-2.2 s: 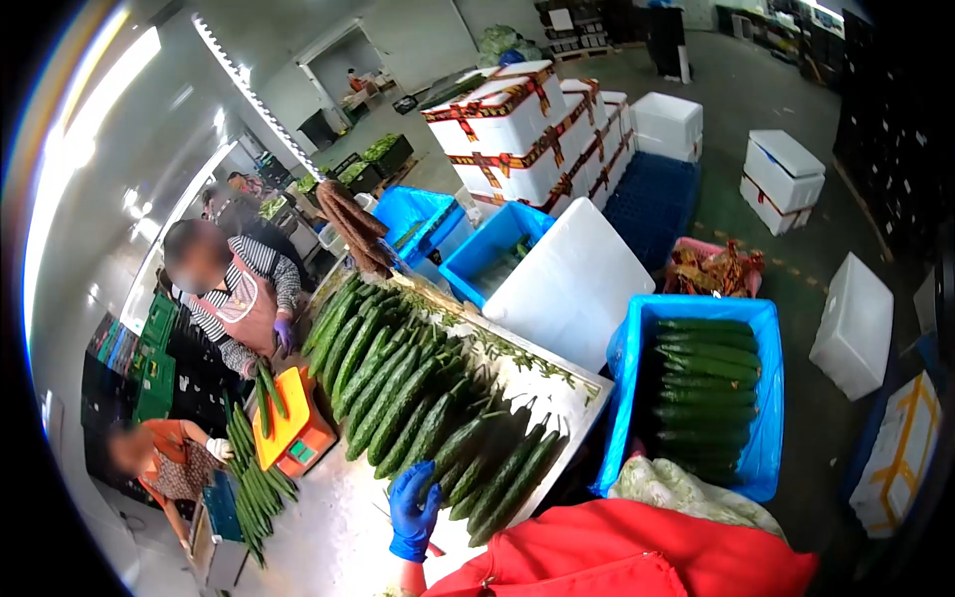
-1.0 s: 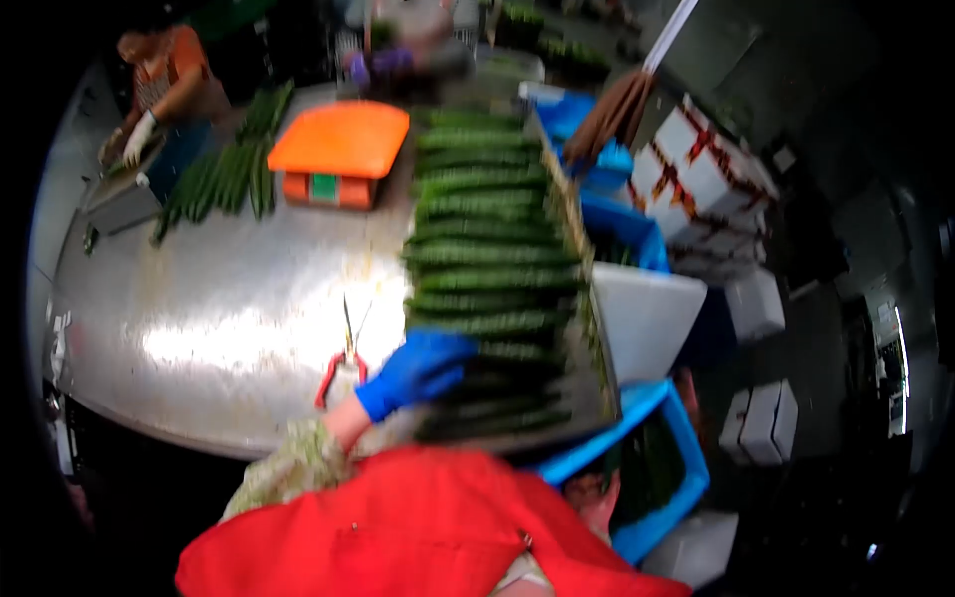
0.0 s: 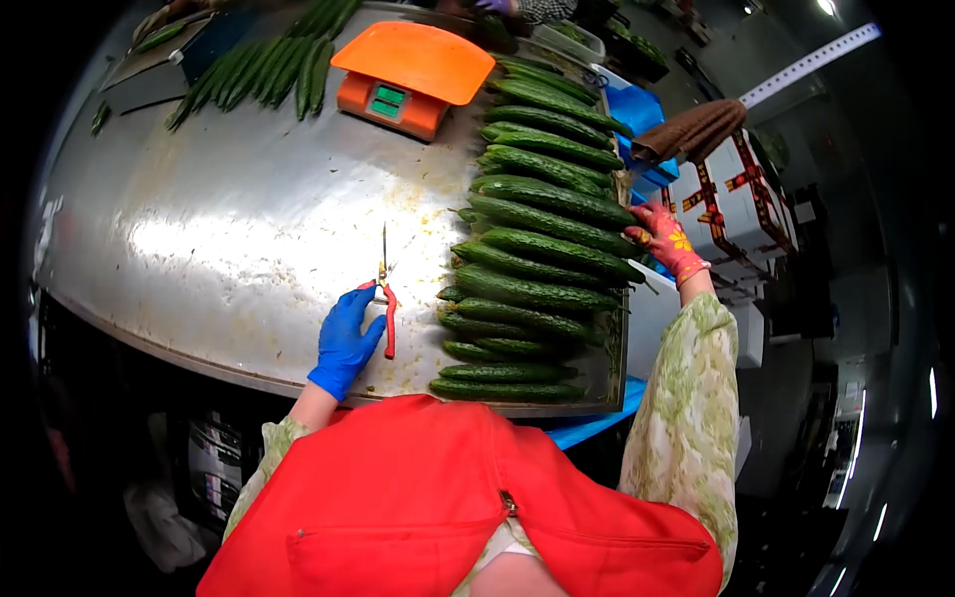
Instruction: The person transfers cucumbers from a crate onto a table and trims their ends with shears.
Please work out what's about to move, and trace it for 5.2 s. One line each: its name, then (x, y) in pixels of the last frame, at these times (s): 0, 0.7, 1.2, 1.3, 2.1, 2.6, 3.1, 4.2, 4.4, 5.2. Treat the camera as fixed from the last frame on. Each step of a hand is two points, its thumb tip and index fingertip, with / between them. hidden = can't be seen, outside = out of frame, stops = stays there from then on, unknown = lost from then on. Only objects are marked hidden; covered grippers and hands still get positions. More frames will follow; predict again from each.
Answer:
red-handled shears: (384, 288) (361, 260) (545, 321) (563, 349) (635, 390) (670, 303) (666, 267) (674, 271) (672, 270) (673, 315)
left hand: (383, 320)/(373, 288) (350, 303)/(349, 263) (505, 387)/(520, 356) (531, 405)/(558, 382) (581, 443)/(607, 418) (607, 194)/(615, 183) (571, 189)/(586, 172) (589, 189)/(600, 169) (594, 196)/(605, 177) (596, 193)/(609, 172)
right hand: (627, 232)/(629, 210) (475, 377)/(474, 352) (503, 375)/(514, 312) (519, 392)/(535, 331) (643, 399)/(634, 370) (682, 292)/(665, 306) (667, 245)/(664, 275) (677, 252)/(666, 276) (678, 256)/(666, 279) (687, 296)/(666, 319)

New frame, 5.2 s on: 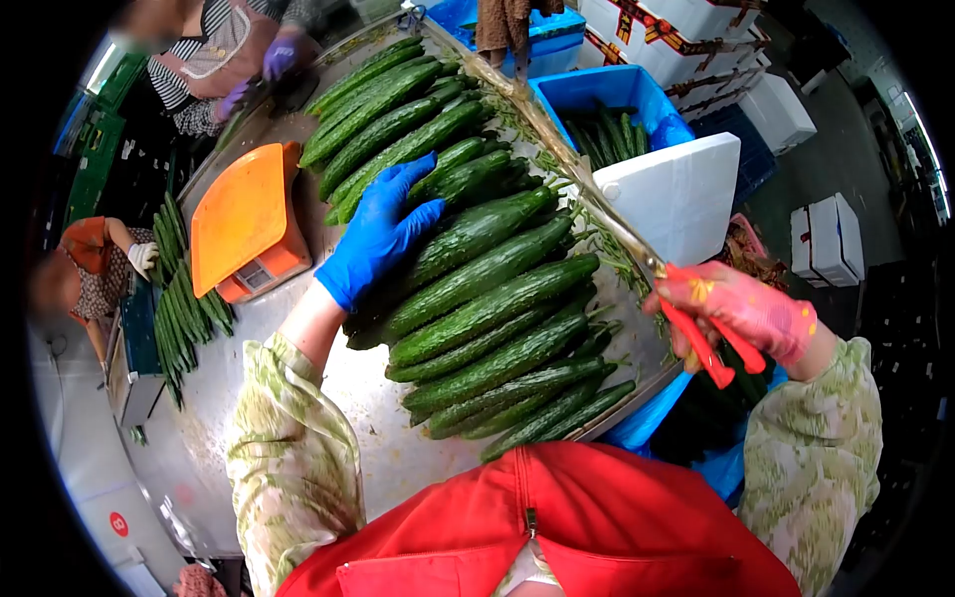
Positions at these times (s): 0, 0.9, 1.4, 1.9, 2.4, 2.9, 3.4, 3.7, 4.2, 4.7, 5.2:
red-handled shears: (668, 284) (678, 299) (658, 292) (653, 286) (647, 260) (635, 268) (669, 333) (762, 494) (726, 576) outside outside
left hand: (443, 213)/(440, 162) (490, 276)/(494, 210) (491, 282)/(517, 229) (489, 282)/(514, 229) (492, 285)/(499, 234) (492, 285)/(506, 229) (482, 282)/(505, 233) (556, 374)/(581, 287) (748, 519)/(766, 506) (712, 488)/(714, 478) (724, 539)/(724, 531)
right hand: (662, 278)/(655, 313) (671, 298)/(664, 325) (649, 301)/(647, 324) (648, 302)/(647, 324) (637, 269)/(646, 297) (624, 245)/(624, 279) (668, 325)/(643, 324) (757, 503)/(743, 493) outside outside outside

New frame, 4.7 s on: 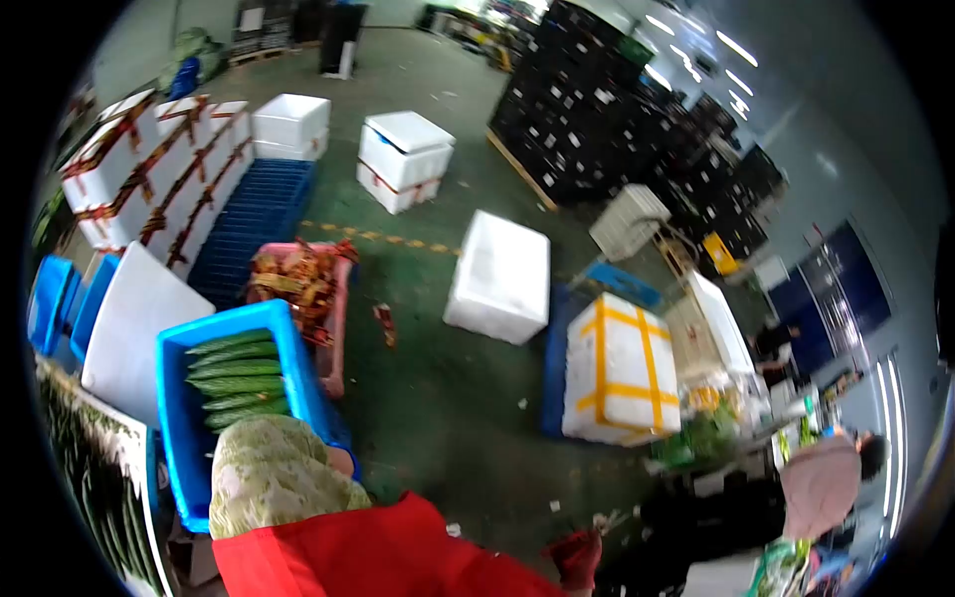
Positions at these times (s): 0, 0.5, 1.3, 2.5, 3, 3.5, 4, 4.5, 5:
red-handled shears: (589, 537) (582, 573) hidden (559, 521) (482, 527) (368, 519) (235, 480) (199, 485) (118, 452)
left hand: (386, 466)/(386, 456) (511, 467)/(505, 459) (569, 512)/(559, 511) (558, 464)/(554, 459) unknown
right hand: (596, 525)/(577, 525) (596, 563)/(581, 559) (576, 536)/(568, 534) (565, 503)/(553, 503) unknown

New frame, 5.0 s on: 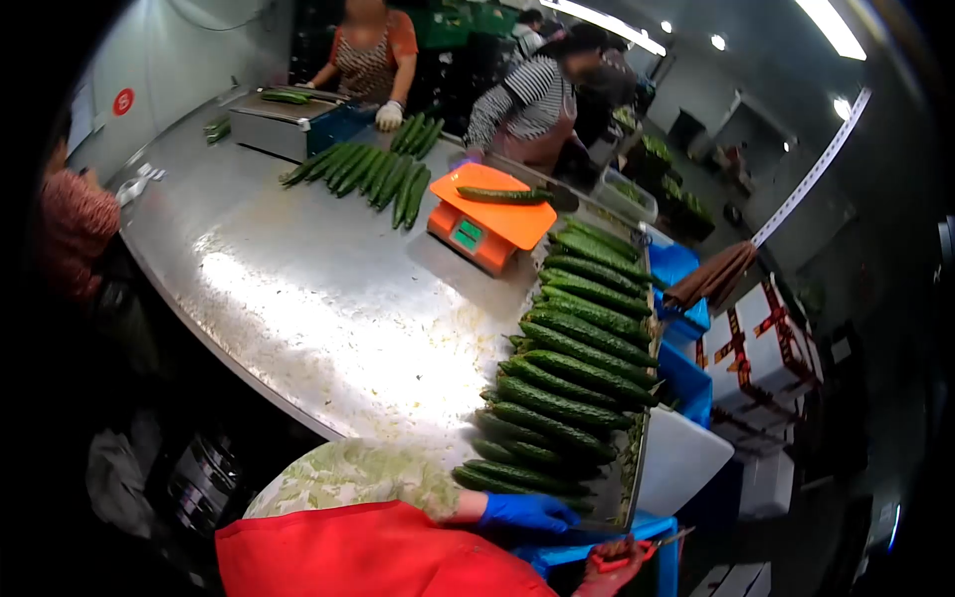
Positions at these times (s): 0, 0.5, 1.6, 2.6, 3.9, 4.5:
red-handled shears: (642, 549) (649, 498) (628, 515) (623, 513) (630, 502) (617, 478)
left hand: (563, 531)/(575, 522) (567, 479)/(574, 464) (549, 482)/(559, 472) (563, 475)/(573, 459) (567, 466)/(584, 446) (514, 449)/(528, 423)
right hand: (638, 541)/(628, 542) (646, 492)/(636, 486) (620, 514)/(609, 504) (614, 513)/(601, 503) (621, 503)/(607, 492) (618, 475)/(599, 468)

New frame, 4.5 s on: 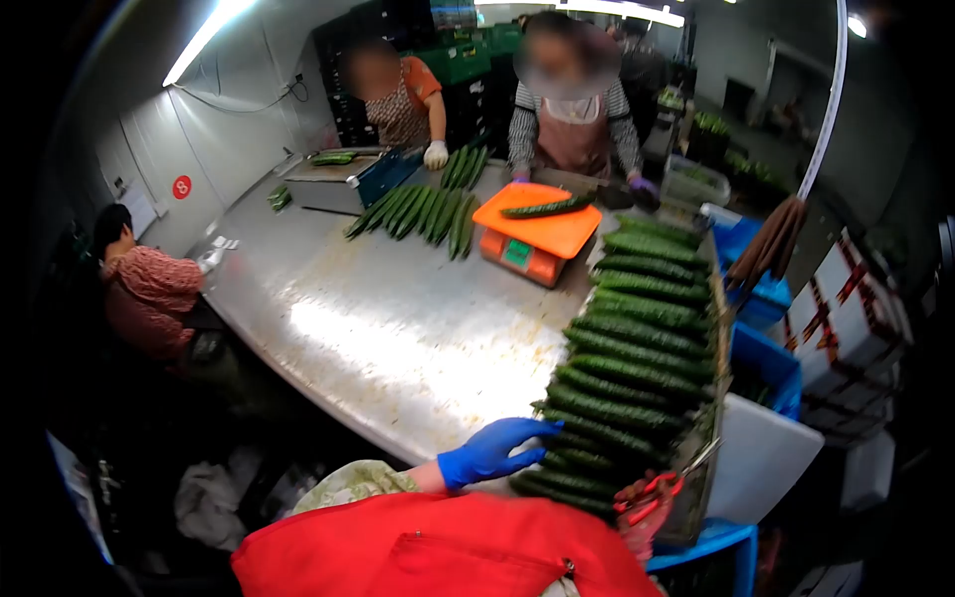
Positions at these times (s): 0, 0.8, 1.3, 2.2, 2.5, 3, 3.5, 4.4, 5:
red-handled shears: (668, 485) (681, 515) (711, 464) (712, 438) (712, 434) (708, 459) (703, 482) (682, 503) (683, 502)
left hand: (541, 455)/(557, 429) (573, 410)/(595, 388) (643, 394)/(668, 349) (645, 393)/(668, 349) (644, 390)/(668, 345) (636, 390)/(660, 338) (637, 387)/(658, 337) (701, 362)/(723, 308) (647, 412)/(668, 370)
right hand: (668, 481)/(651, 474) (666, 516)/(654, 504) (699, 467)/(697, 470) (699, 452)/(697, 461) (699, 452)/(698, 462) (700, 450)/(698, 453) (699, 474)/(686, 473) (694, 491)/(676, 489) (691, 497)/(664, 492)

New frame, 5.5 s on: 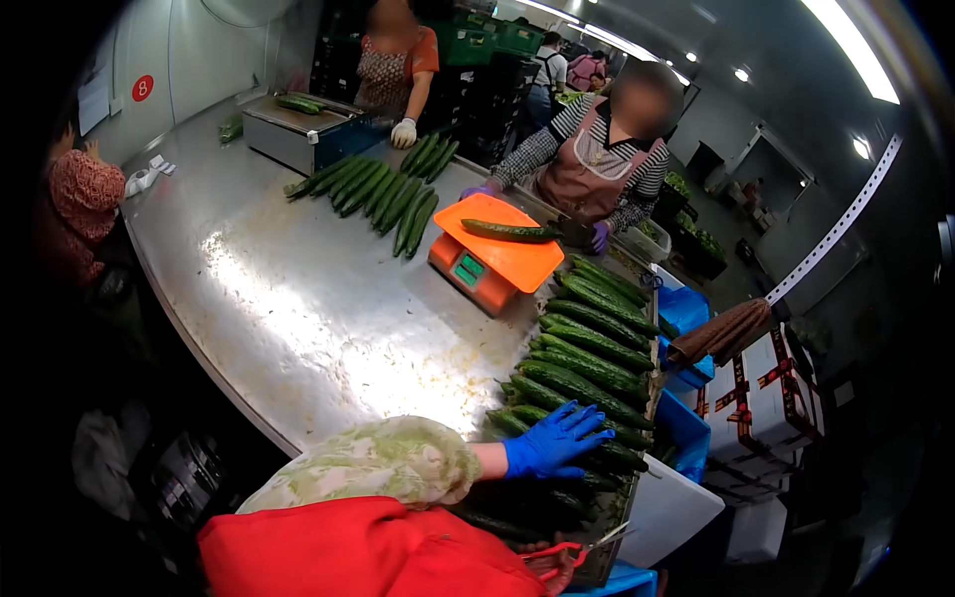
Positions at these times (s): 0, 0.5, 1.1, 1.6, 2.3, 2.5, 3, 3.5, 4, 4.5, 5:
red-handled shears: (579, 552) (565, 547) (587, 540) (597, 540) (614, 535) (617, 531) (618, 529) (611, 528) stops
right hand: (570, 545)/(549, 535) (567, 539)/(550, 529) (570, 544)/(559, 533) (574, 544)/(577, 533) (603, 540)/(615, 534) (606, 536)/(617, 530) (607, 536)/(603, 533) (601, 531)/(599, 529) stops

